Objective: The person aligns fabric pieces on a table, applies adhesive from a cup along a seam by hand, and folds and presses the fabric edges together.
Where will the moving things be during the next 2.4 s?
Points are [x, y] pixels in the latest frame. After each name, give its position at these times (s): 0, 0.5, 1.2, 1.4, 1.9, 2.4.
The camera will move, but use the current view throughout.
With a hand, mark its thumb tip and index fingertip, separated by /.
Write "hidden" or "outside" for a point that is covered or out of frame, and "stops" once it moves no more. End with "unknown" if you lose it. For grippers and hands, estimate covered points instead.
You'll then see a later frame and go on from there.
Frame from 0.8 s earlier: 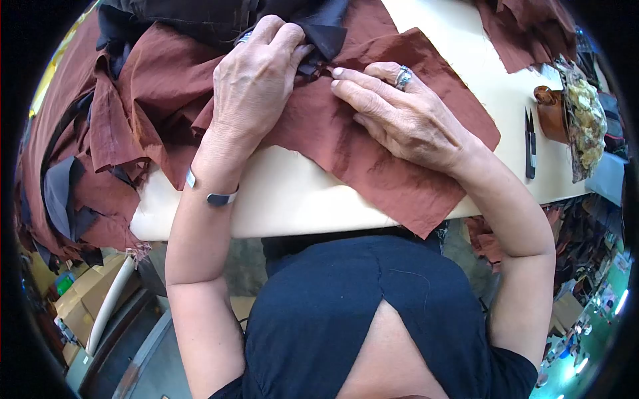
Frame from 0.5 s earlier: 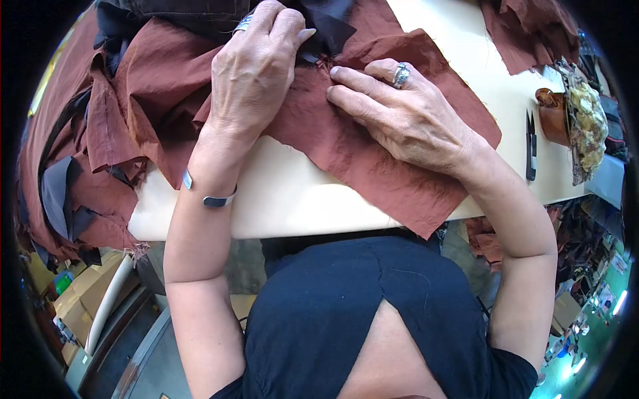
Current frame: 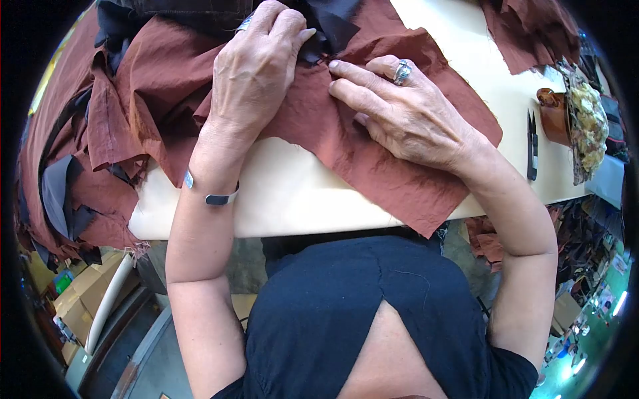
rust-red garment piece with dark lining: [334, 128] [334, 126] [381, 119] [392, 137] [370, 57] [356, 94]
left hand: [301, 29]/[296, 27] [311, 45]/[304, 31] [325, 71]/[340, 60] [351, 128]/[360, 90] [316, 119]/[319, 121] [319, 112]/[332, 84]
right hand: [358, 111]/[336, 87] [357, 108]/[326, 78] [460, 216]/[457, 201] [458, 233]/[455, 231] unknown

